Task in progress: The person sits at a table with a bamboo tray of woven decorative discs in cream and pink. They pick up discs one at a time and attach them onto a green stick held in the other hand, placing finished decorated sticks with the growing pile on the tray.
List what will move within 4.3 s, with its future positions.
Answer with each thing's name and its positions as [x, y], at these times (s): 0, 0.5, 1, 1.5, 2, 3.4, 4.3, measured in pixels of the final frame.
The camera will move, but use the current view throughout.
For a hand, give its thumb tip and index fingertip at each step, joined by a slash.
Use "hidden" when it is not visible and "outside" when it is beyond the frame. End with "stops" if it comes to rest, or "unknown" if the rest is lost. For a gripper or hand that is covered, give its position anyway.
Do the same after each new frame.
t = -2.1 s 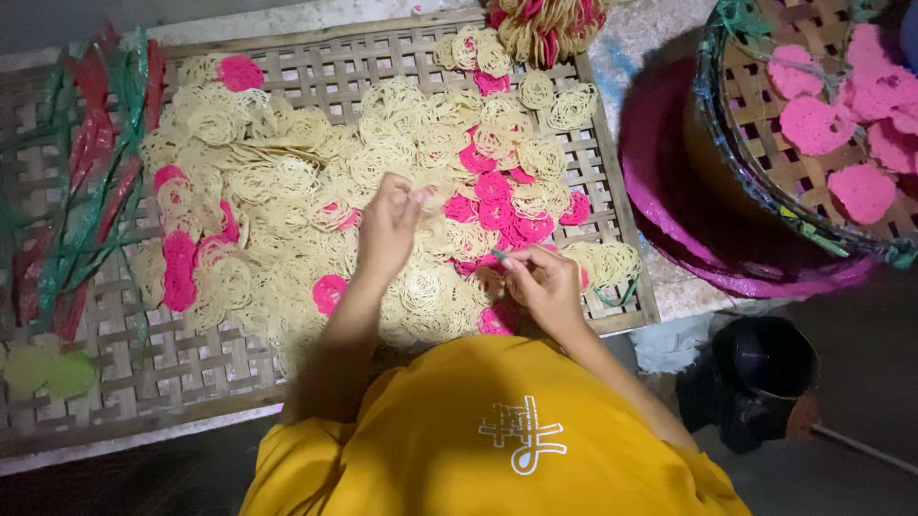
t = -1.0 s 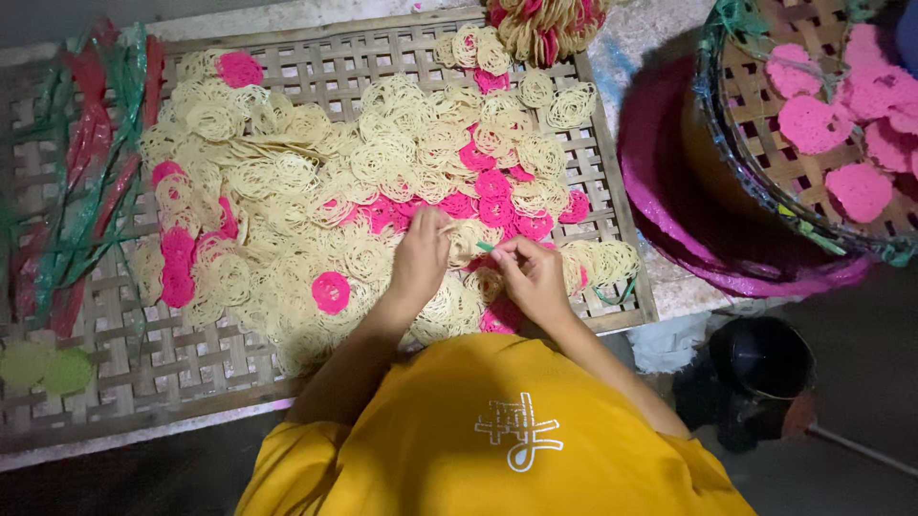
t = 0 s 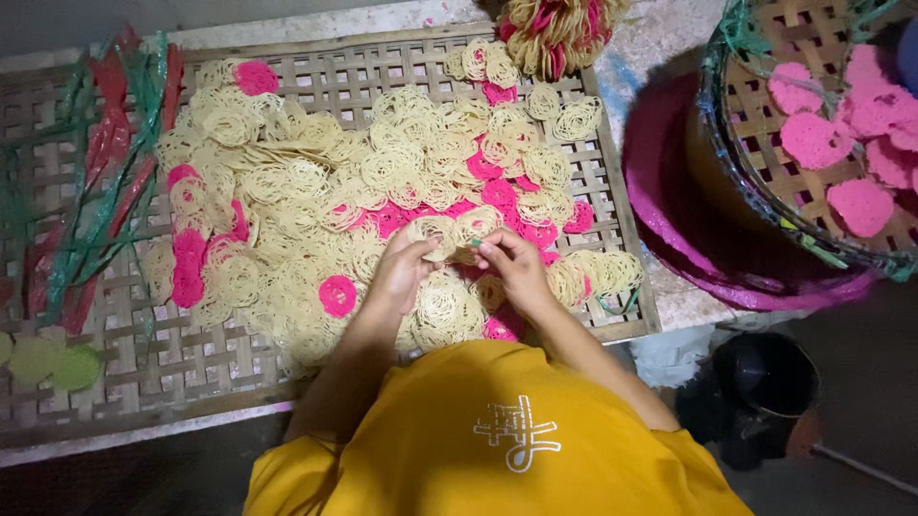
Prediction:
cream woven disc: [479, 228] [512, 213] hidden hidden hidden hidden hidden
cream woven disc: [432, 236] [386, 217] [468, 240] [488, 247] [509, 266] hidden hidden
left hand: [433, 237]/[427, 213] [387, 224]/[361, 203] [455, 237]/[467, 216] [476, 252]/[481, 219] [475, 269]/[506, 243] [495, 258]/[503, 231] [406, 207]/[402, 195]
right hand: [476, 240]/[473, 247] [502, 231]/[496, 237] [497, 259]/[500, 265] [501, 257]/[508, 261] [534, 258]/[533, 249] [506, 259]/[508, 265] [507, 269]/[499, 275]

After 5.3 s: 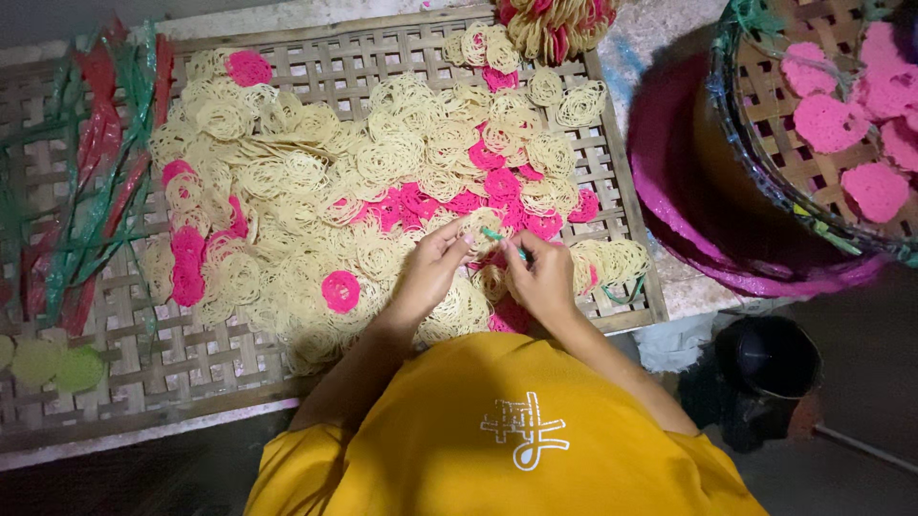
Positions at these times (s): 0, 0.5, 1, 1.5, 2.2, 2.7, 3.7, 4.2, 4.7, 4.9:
cream woven disc: [480, 229] [499, 240] [523, 279] hidden hidden hidden hidden hidden hidden hidden
cream woven disc: hidden hidden hidden [417, 184] [490, 231] [491, 228] hidden hidden hidden hidden
cream woven disc: hidden hidden hidden hidden hidden hidden [447, 184] [480, 222] [491, 221] [495, 225]
left hand: [472, 234]/[475, 213] [488, 256]/[490, 230] [506, 242]/[521, 206] [403, 184]/[404, 172] [474, 232]/[489, 211] [477, 231]/[493, 205] [446, 189]/[454, 171] [465, 216]/[474, 210] [479, 231]/[483, 212] [483, 231]/[489, 210]
right hand: [506, 241]/[508, 250] [503, 244]/[508, 244] [531, 257]/[520, 257] [506, 256]/[501, 264] [500, 244]/[502, 250] [504, 242]/[510, 253] [527, 260]/[519, 264] [506, 241]/[506, 248] stops

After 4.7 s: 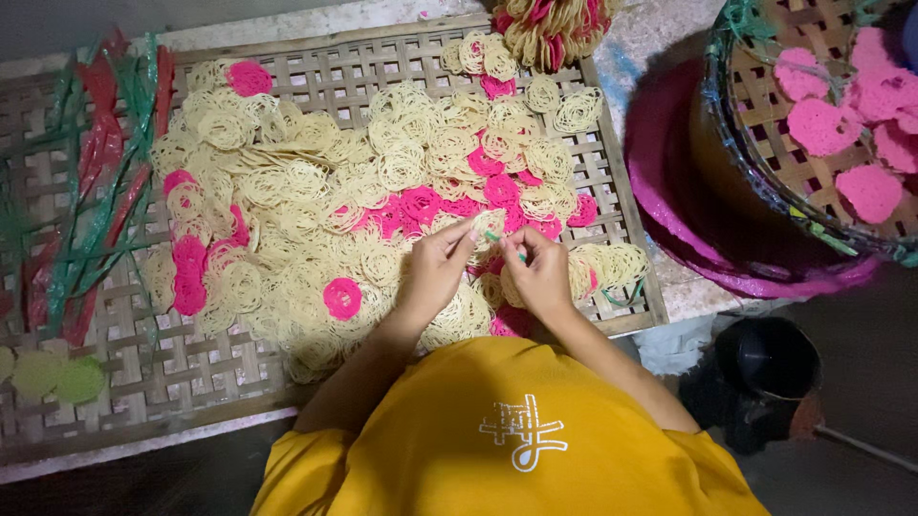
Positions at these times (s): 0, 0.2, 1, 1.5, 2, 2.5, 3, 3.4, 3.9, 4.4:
cream woven disc: [488, 226] [492, 231] [496, 236] [511, 255] [513, 277] hidden hidden hidden hidden hidden
cream woven disc: hidden hidden hidden hidden hidden [411, 163] [472, 230] [484, 232] [516, 272] hidden
left hand: [476, 236]/[479, 218] [479, 236]/[485, 215] [485, 247]/[493, 224] [498, 263]/[509, 244] [510, 250]/[521, 240] [411, 175]/[415, 161] [462, 228]/[471, 215] [475, 235]/[486, 213] [494, 249]/[507, 237] [373, 188]/[374, 167]
right hand: [504, 242]/[507, 250] [500, 242]/[508, 250] [502, 243]/[509, 253] [515, 260]/[512, 266] [520, 265]/[519, 254] [510, 262]/[499, 267] [492, 251]/[487, 258] [496, 248]/[493, 256] [532, 252]/[531, 229] [522, 257]/[511, 258]

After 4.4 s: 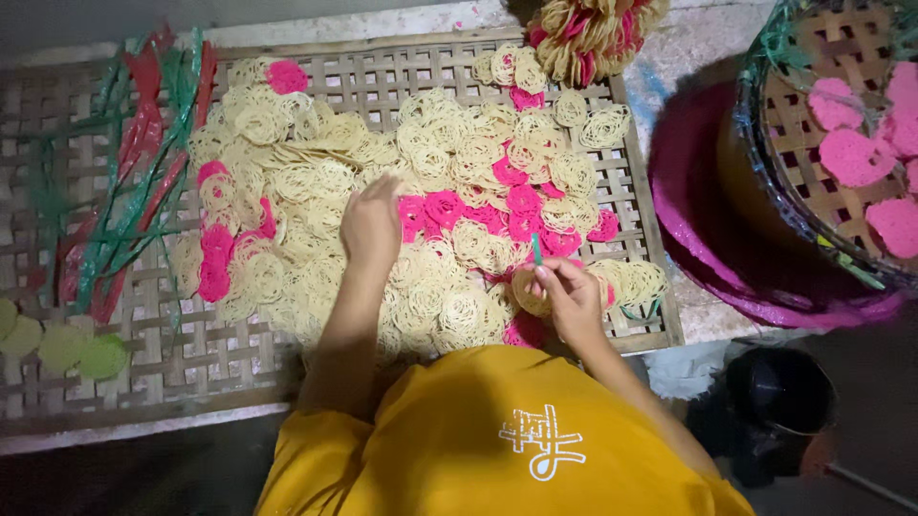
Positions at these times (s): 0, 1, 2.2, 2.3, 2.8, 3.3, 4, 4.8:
cream woven disc: [390, 183] [504, 245] hidden hidden hidden hidden hidden hidden
cream woven disc: hidden hidden [481, 179] [488, 198] [500, 235] [517, 253] [523, 263] hidden
left hand: [397, 194]/[399, 173] [491, 252]/[504, 230] [475, 160]/[471, 160] [475, 193]/[475, 195] [482, 233]/[477, 236] [496, 265]/[503, 262] [510, 271]/[519, 254] [495, 254]/[498, 229]
right hand: [539, 270]/[528, 271] [511, 260]/[506, 271] [531, 273]/[524, 281] [525, 268]/[518, 279] [516, 256]/[508, 267] [524, 258]/[517, 267] [525, 271]/[522, 275] [522, 268]/[520, 275]

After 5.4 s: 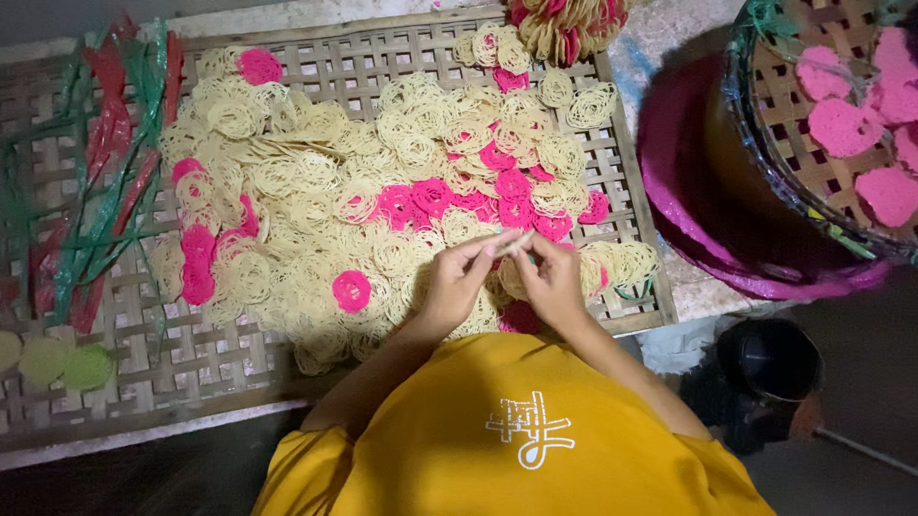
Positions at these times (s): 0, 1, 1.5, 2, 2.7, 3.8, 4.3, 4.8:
green string with threaded discs: [592, 268] [587, 269] [588, 269] [591, 273] [591, 277] [578, 286] [597, 279] [611, 271]
pink woven disc: [432, 196] [437, 193] [477, 222] [495, 250] [480, 237] [507, 282] [547, 260] [537, 277]
left hand: [495, 249]/[512, 232] [420, 174]/[427, 164] [462, 211]/[476, 196] [481, 245]/[492, 233] [471, 241]/[474, 222] [483, 255]/[484, 231] [535, 221]/[525, 179] [520, 279]/[515, 263]
right hand: [518, 251]/[513, 247] [500, 253]/[495, 262] [492, 245]/[492, 256] [499, 253]/[503, 259] [501, 261]/[504, 264] [651, 301]/[666, 308] [717, 261]/[712, 262] [715, 259]/[713, 261]

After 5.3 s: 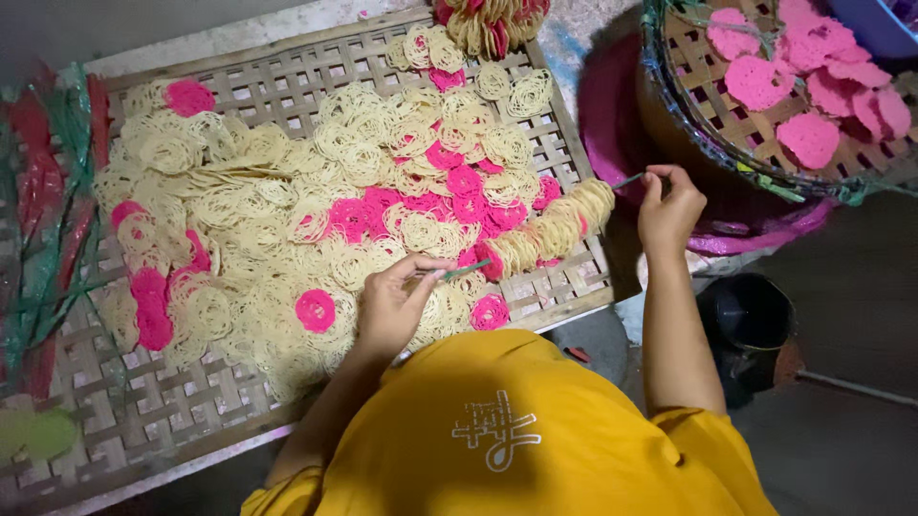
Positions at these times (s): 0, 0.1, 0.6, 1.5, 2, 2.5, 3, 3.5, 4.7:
green string with threaded discs: [546, 231] [547, 227] [541, 219] stops
cream woven disc: hidden hidden hidden [305, 206] [420, 233] [451, 239] [479, 265] hidden hidden
cream woven disc: hidden hidden hidden hidden hidden hidden hidden [365, 242] [475, 256]
left hand: [440, 272]/[453, 262] [444, 276]/[455, 268] [462, 255]/[459, 251] [293, 211]/[299, 193] [397, 234]/[407, 211] [428, 246]/[451, 231] [456, 260]/[474, 230] [368, 247]/[374, 219] [455, 278]/[481, 236]
right hand: [652, 168]/[650, 165] [649, 176]/[652, 171] [472, 256]/[466, 255] [445, 251]/[448, 253] [447, 251]/[450, 256] [460, 247]/[459, 250] [486, 248]/[480, 252] [456, 256]/[448, 262] [493, 250]/[486, 232]

